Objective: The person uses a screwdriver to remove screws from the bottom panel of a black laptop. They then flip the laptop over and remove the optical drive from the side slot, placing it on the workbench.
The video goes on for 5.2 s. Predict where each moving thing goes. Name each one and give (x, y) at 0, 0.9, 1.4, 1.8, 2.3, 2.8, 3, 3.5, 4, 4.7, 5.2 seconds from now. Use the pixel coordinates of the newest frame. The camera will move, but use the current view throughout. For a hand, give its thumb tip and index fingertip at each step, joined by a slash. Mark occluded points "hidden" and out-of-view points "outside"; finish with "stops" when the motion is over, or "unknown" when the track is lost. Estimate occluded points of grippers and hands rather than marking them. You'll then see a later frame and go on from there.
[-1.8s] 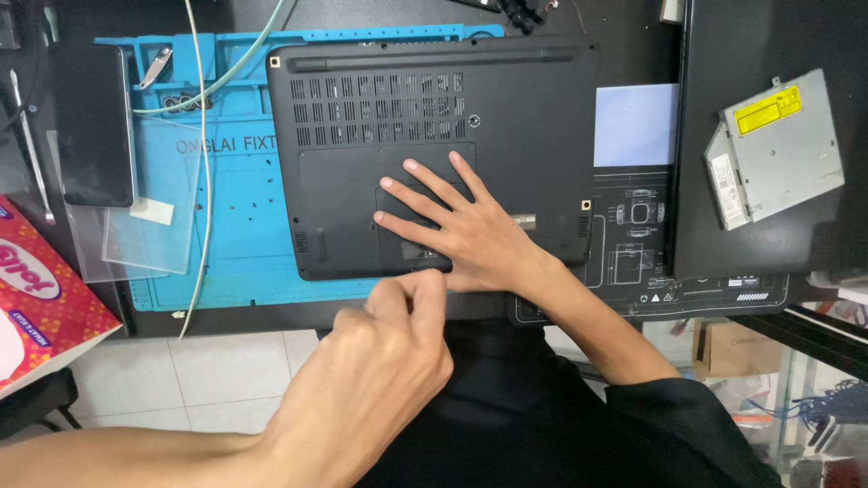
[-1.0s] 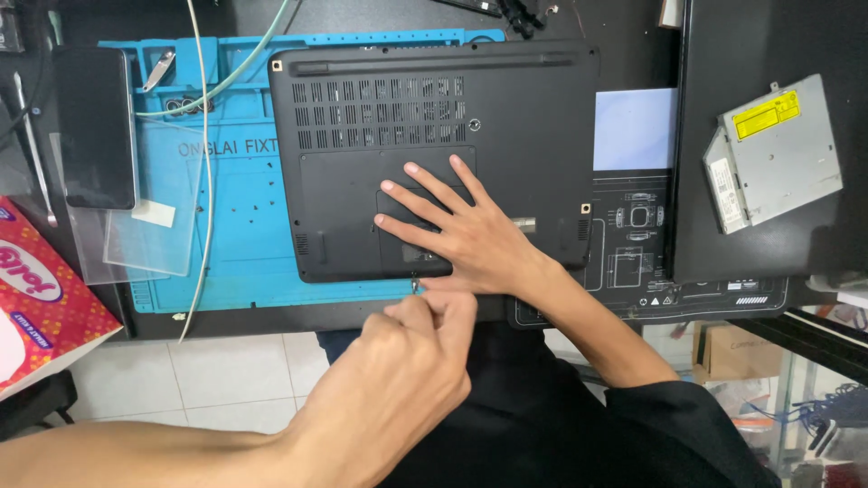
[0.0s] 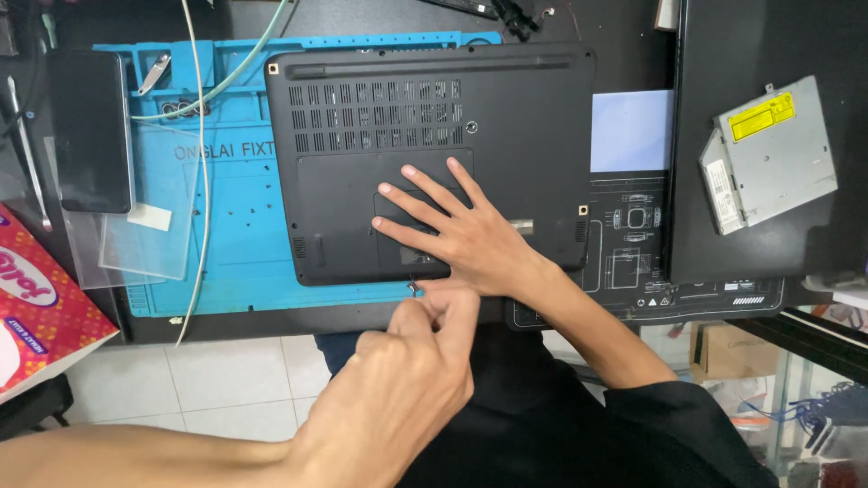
black laptop with vented bottom panel: (431, 164) (431, 164) (436, 172) (443, 169) (448, 123) (442, 113) stops
black-handled screwdriver: (414, 294) (323, 202) (266, 144) (262, 126) (263, 65) (383, 54) (409, 73) (409, 68) (409, 67) (417, 62) (418, 54)
left hand: (405, 335)/(390, 314) (382, 349)/(369, 345) (253, 166)/(261, 157) (252, 152)/(277, 145) (251, 88)/(276, 122) (340, 49)/(332, 53) (380, 78)/(368, 72) (379, 63)/(372, 72) (382, 71)/(379, 57) (393, 75)/(381, 56) (391, 65)/(378, 48)
right hand: (419, 292)/(376, 223) (410, 282)/(375, 226) (542, 147)/(586, 84) (550, 155)/(599, 84) (563, 104)/(602, 31) (505, 72)/outside (479, 87)/(471, 45) (476, 91)/(469, 68) (476, 92)/(474, 72) (481, 84)/(481, 66) (485, 82)/(487, 74)

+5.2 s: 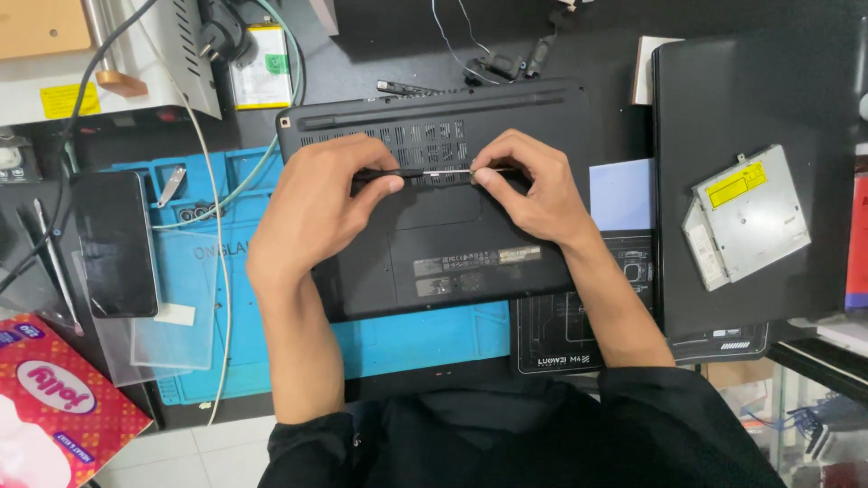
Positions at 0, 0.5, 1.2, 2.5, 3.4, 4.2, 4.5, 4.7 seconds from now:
black-handled screwdriver: (422, 172) (422, 172) (411, 180) (387, 175) (437, 242) hidden hidden hidden
left hand: (400, 184)/(387, 169) (397, 181)/(386, 173) (390, 190)/(380, 174) (358, 182)/(349, 176) (416, 251)/(392, 252) (533, 355)/(527, 350) (558, 357)/(544, 351) (543, 346)/(534, 338)
right hand: (480, 178)/(481, 172) (492, 156)/(492, 156) (481, 180)/(478, 171) (482, 166)/(485, 158) (490, 224)/(485, 202) (537, 299)/(522, 270) (537, 306)/(531, 277) (539, 307)/(532, 279)

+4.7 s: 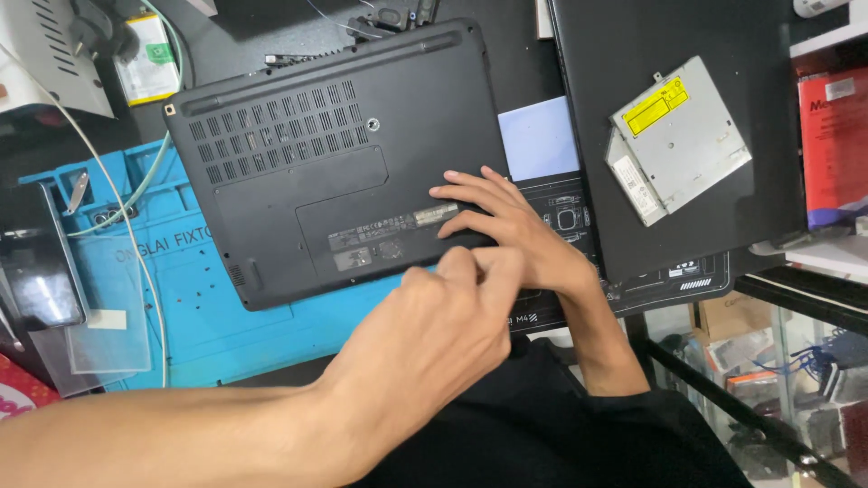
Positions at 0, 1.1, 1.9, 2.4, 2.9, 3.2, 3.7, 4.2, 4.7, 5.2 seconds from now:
black-handled screwdriver: hidden hidden (461, 284) (475, 287) (369, 260) (298, 242) (280, 219) stops
left hand: (431, 302)/(419, 295) (452, 310)/(446, 288) (484, 320)/(475, 292) (502, 343)/(509, 320) (410, 321)/(395, 314) (276, 254)/(262, 248) (257, 227)/(247, 222) (256, 223)/(252, 232) (256, 222)/(259, 240) (253, 225)/(256, 247)
right hand: (462, 268)/(450, 238) (461, 271)/(451, 245) (456, 272)/(445, 246) (461, 274)/(450, 250) (459, 276)/(449, 265) (385, 227)/(376, 214) (343, 212)/(338, 198) (342, 216)/(338, 193) (338, 205)/(334, 187) (337, 201)/(329, 195)

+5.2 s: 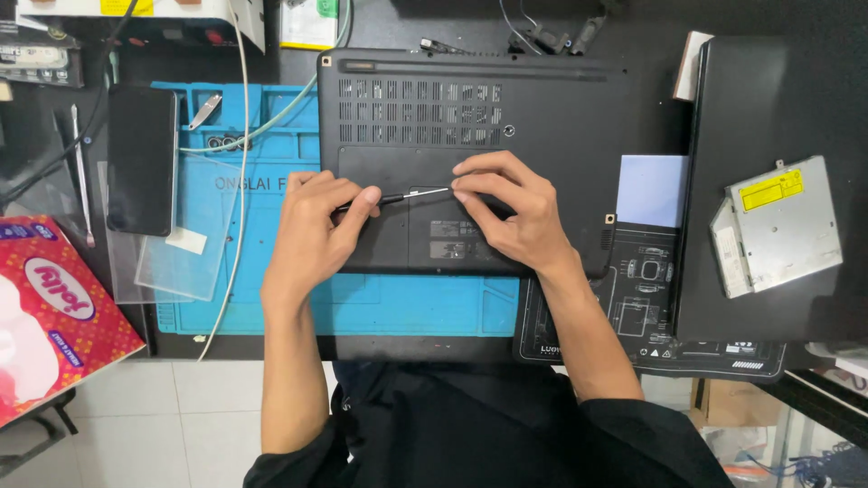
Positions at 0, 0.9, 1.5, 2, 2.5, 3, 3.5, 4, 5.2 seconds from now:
black-handled screwdriver: (403, 197) (356, 204) (320, 231) (262, 301) (278, 290) (300, 280) hidden hidden hidden
left hand: (377, 191)/(367, 212) (327, 207)/(321, 218) (297, 248)/(281, 229) (247, 330)/(215, 337) (234, 347)/(249, 317) (260, 343)/(274, 309) (269, 341)/(260, 332) (267, 342)/(265, 321) (271, 327)/(269, 306)
right hand: (460, 191)/(459, 183) (465, 181)/(467, 172) (434, 200)/(435, 192) (347, 283)/(323, 249) (344, 283)/(320, 247) (345, 282)/(320, 247) (349, 283)/(322, 248) (350, 285)/(322, 248) (355, 281)/(326, 251)

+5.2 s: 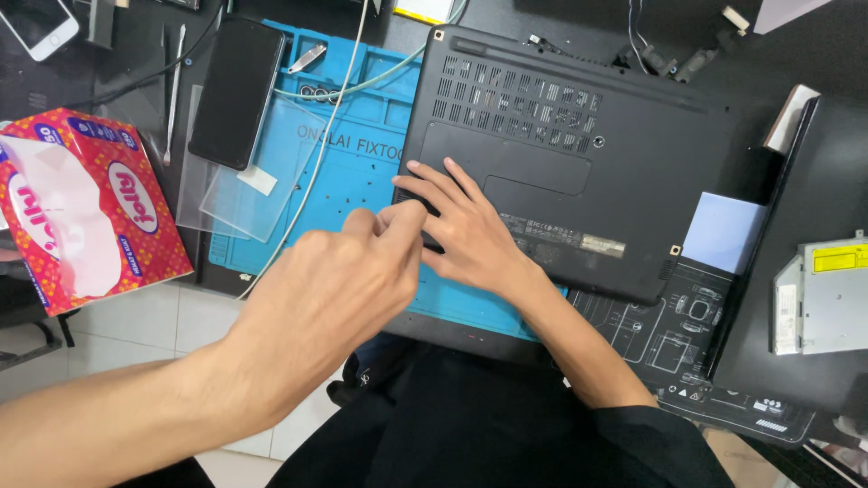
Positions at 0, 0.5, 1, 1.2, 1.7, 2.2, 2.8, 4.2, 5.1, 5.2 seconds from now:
black-handled screwdriver: hidden (363, 219) (296, 197) (289, 195) (407, 192) (546, 192) (569, 188) (246, 236) (314, 206) (340, 213)
left hand: (348, 265)/(353, 244) (310, 247)/(324, 223) (270, 199)/(252, 204) (263, 196)/(243, 202) (378, 201)/(368, 182) (514, 192)/(514, 176) (538, 191)/(535, 174) (214, 244)/(210, 250) (284, 215)/(279, 207) (309, 221)/(306, 206)
right hand: (414, 250)/(397, 214) (409, 249)/(397, 207) (420, 217)/(414, 197) (420, 216)/(415, 197) (496, 215)/(500, 188) (597, 230)/(599, 215) (618, 228)/(616, 222) (369, 205)/(370, 199) (438, 209)/(448, 167) (452, 212)/(460, 172)

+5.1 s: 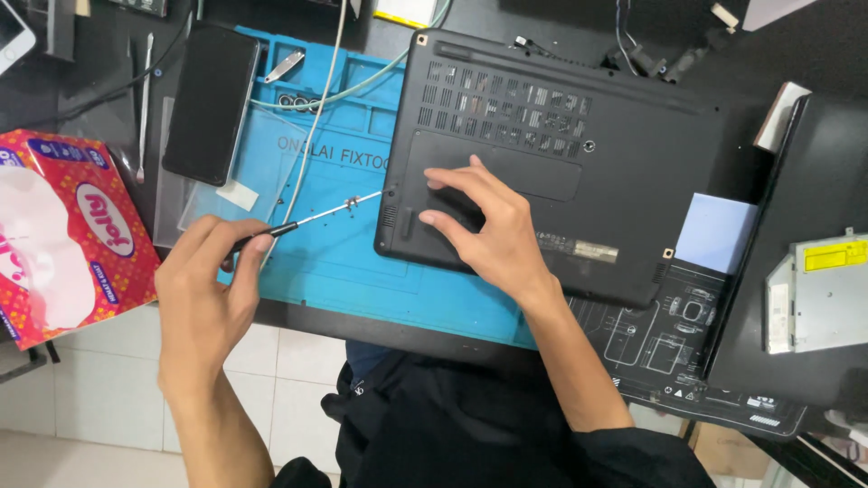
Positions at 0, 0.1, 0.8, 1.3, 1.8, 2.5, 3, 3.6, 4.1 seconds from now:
black-handled screwdriver: (297, 224) (325, 229) (458, 217) (548, 209) (675, 297) hidden hidden hidden hidden
left hand: (266, 235)/(260, 227) (293, 239)/(288, 225) (425, 215)/(425, 202) (516, 210)/(517, 189) (622, 309)/(630, 300) (727, 357)/(725, 341) (716, 360)/(720, 347) (709, 338)/(717, 328) (676, 317)/(676, 302)
right hand: (425, 217)/(433, 173) (440, 219)/(445, 178) (552, 229)/(559, 220) (605, 240)/(614, 231) (722, 233)/(687, 208) (812, 255)/(697, 212) (801, 256)/(693, 216) (790, 256)/(683, 215) (771, 264)/(684, 227)

